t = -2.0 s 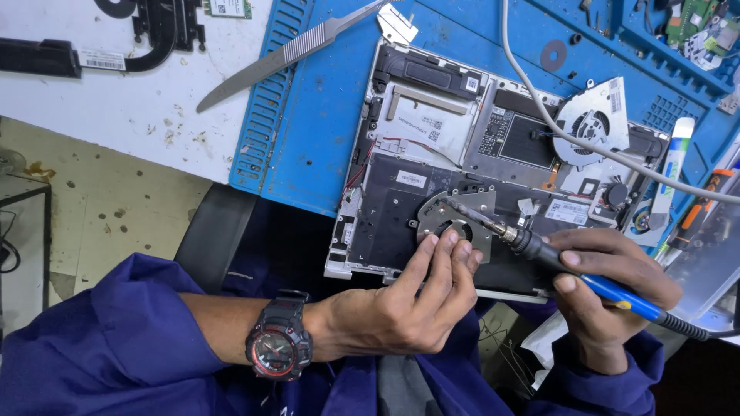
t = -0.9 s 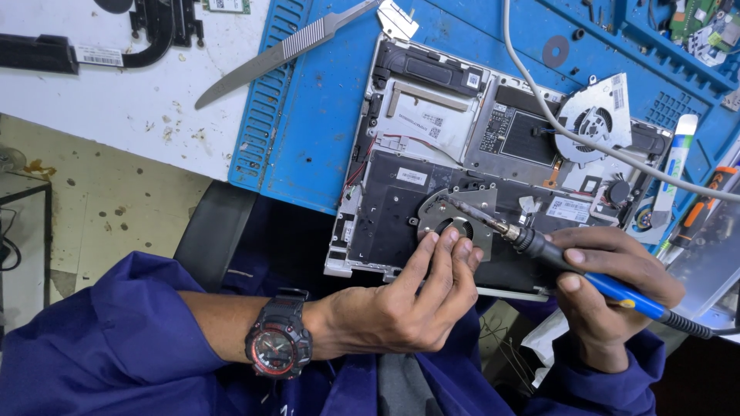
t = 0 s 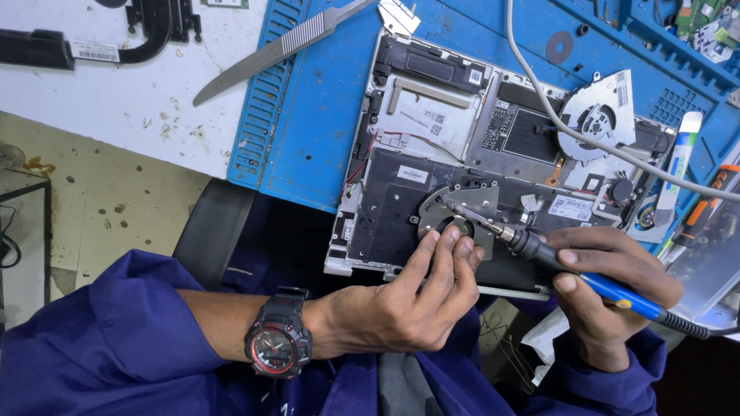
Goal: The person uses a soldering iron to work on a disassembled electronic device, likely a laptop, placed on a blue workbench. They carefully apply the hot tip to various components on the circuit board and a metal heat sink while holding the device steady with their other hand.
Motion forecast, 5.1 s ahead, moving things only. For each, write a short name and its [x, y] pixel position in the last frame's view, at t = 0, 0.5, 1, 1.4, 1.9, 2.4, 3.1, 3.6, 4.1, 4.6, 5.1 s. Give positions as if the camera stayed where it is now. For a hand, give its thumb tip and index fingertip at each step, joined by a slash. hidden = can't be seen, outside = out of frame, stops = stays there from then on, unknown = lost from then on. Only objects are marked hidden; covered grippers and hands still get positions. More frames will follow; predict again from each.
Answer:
blue and black soldering iron: [565, 263] [571, 264] [566, 263] [566, 264] [566, 265] [631, 263] [593, 218] [592, 213] [590, 212] [589, 215] [589, 218]
left hand: [476, 256]/[471, 241] [474, 254]/[474, 242] [475, 254]/[473, 241] [476, 255]/[473, 241] [474, 255]/[471, 241] [465, 273]/[461, 256] [472, 263]/[471, 249] [462, 268]/[465, 245] [457, 264]/[468, 243] [457, 261]/[460, 243] [466, 252]/[465, 240]
right hand: [557, 273]/[562, 255] [565, 274]/[571, 256] [558, 272]/[565, 255] [558, 272]/[563, 255] [553, 273]/[562, 257] [607, 272]/[644, 253] [601, 222]/[601, 197] [605, 219]/[603, 202] [600, 217]/[598, 200] [598, 224]/[596, 203] [598, 225]/[594, 206]

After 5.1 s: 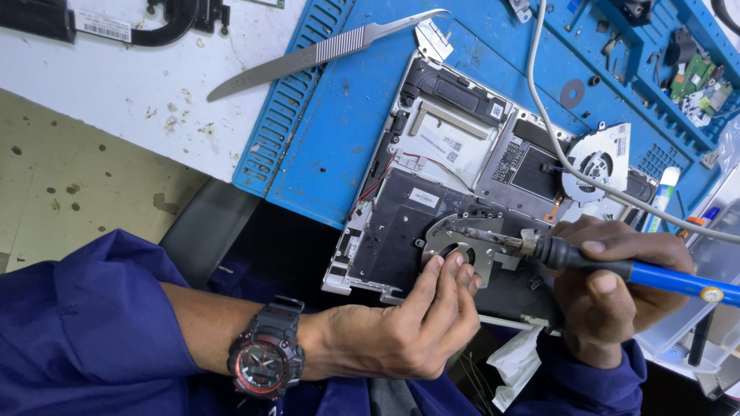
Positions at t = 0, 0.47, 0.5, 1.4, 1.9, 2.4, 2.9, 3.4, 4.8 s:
right hand: [600, 269]/[596, 250] [592, 275]/[590, 254] [595, 277]/[592, 255] [599, 264]/[599, 245] [601, 264]/[600, 245] [595, 265]/[594, 249] [592, 268]/[591, 248] [599, 268]/[601, 250] [591, 283]/[586, 261]

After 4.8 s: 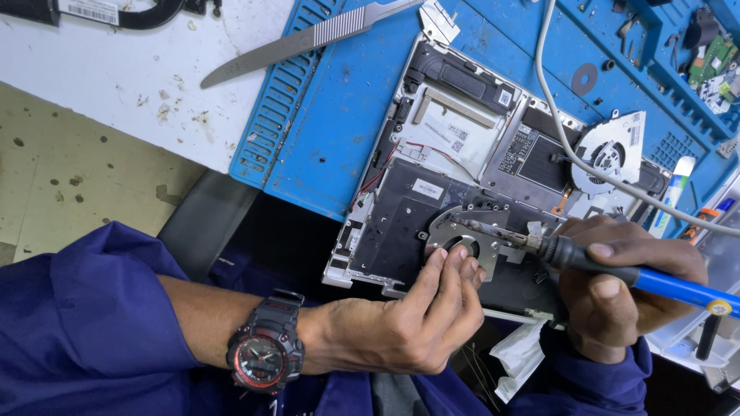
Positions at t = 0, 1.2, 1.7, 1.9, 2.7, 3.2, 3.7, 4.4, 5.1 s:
blue and black soldering iron: [597, 265] [598, 264] [590, 266] [599, 271] [591, 264] [594, 262] [596, 263] [606, 295] [586, 283]
left hand: [462, 286]/[472, 264] [462, 283]/[470, 264] [464, 284]/[469, 266] [461, 285]/[469, 266] [474, 275]/[473, 262] [462, 281]/[467, 266] [464, 280]/[467, 265] [475, 285]/[485, 266] [474, 268]/[489, 264]
right hand: [599, 280]/[594, 257] [601, 272]/[605, 250] [593, 277]/[592, 254] [600, 285]/[597, 257] [596, 278]/[589, 255] [600, 273]/[597, 250] [598, 272]/[595, 254] [585, 292]/[607, 278] [565, 281]/[568, 259]

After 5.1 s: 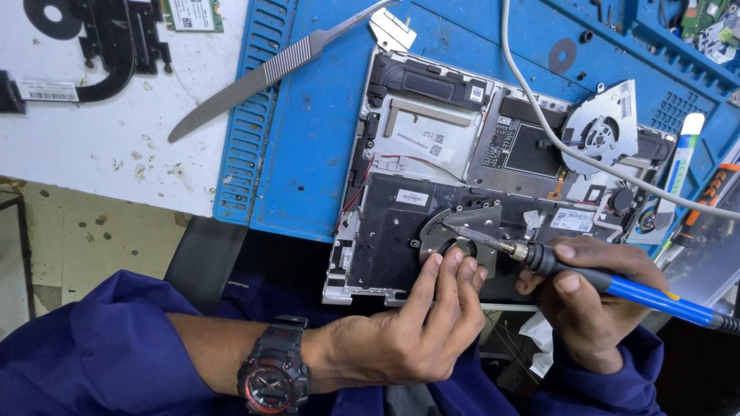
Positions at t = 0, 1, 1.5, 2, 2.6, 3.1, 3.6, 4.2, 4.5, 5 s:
left hand: [466, 272]/[480, 267] [473, 275]/[479, 264] [472, 289]/[468, 274] [473, 271]/[478, 264] [466, 290]/[473, 268] [464, 270]/[477, 264] [467, 272]/[478, 264] [467, 288]/[475, 267] [467, 272]/[478, 264] [466, 294]/[473, 268]
right hand: [560, 275]/[562, 250] [583, 273]/[570, 248] [578, 270]/[568, 244] [584, 270]/[573, 243] [575, 264]/[564, 240] [579, 266]/[568, 242] [583, 267]/[572, 240] [566, 280]/[587, 261] [559, 279]/[576, 261] [551, 278]/[570, 264]

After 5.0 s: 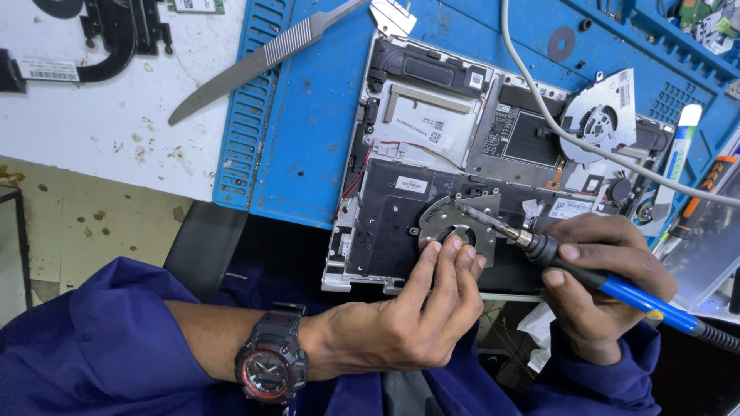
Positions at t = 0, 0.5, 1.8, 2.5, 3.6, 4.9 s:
left hand: [465, 283]/[472, 257] [467, 270]/[477, 254] [465, 281]/[471, 258] [465, 282]/[470, 258] [467, 269]/[476, 253] [466, 268]/[478, 253]

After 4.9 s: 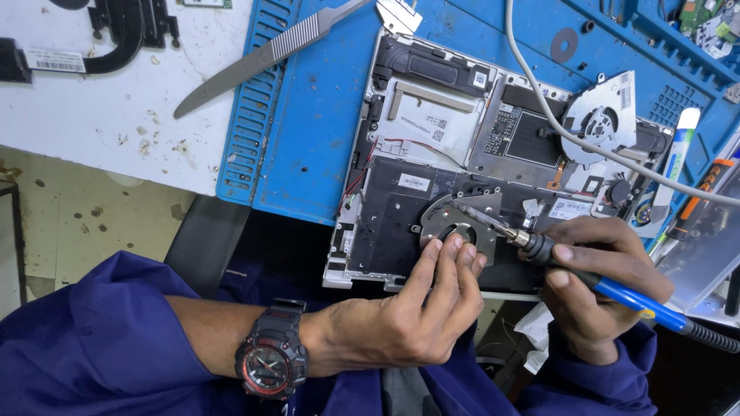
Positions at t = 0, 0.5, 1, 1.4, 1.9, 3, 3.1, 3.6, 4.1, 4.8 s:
blue and black soldering iron: [573, 269] [593, 269] [591, 253] [587, 253] [579, 256] [583, 256] [579, 257] [582, 254] stops
left hand: [469, 266]/[481, 252] [463, 278]/[479, 255] [471, 271]/[486, 256] [475, 272]/[470, 258] [470, 267]/[481, 253] [464, 288]/[479, 255] [465, 286]/[478, 256] [466, 270]/[481, 254] [468, 267]/[481, 254] [471, 273]/[471, 257]
right hand: [555, 267]/[559, 253] [592, 270]/[592, 251] [582, 250]/[580, 236] [577, 250]/[567, 230] [564, 256]/[556, 233] [570, 255]/[564, 233] [565, 255]/[559, 236] [571, 253]/[563, 233] stops

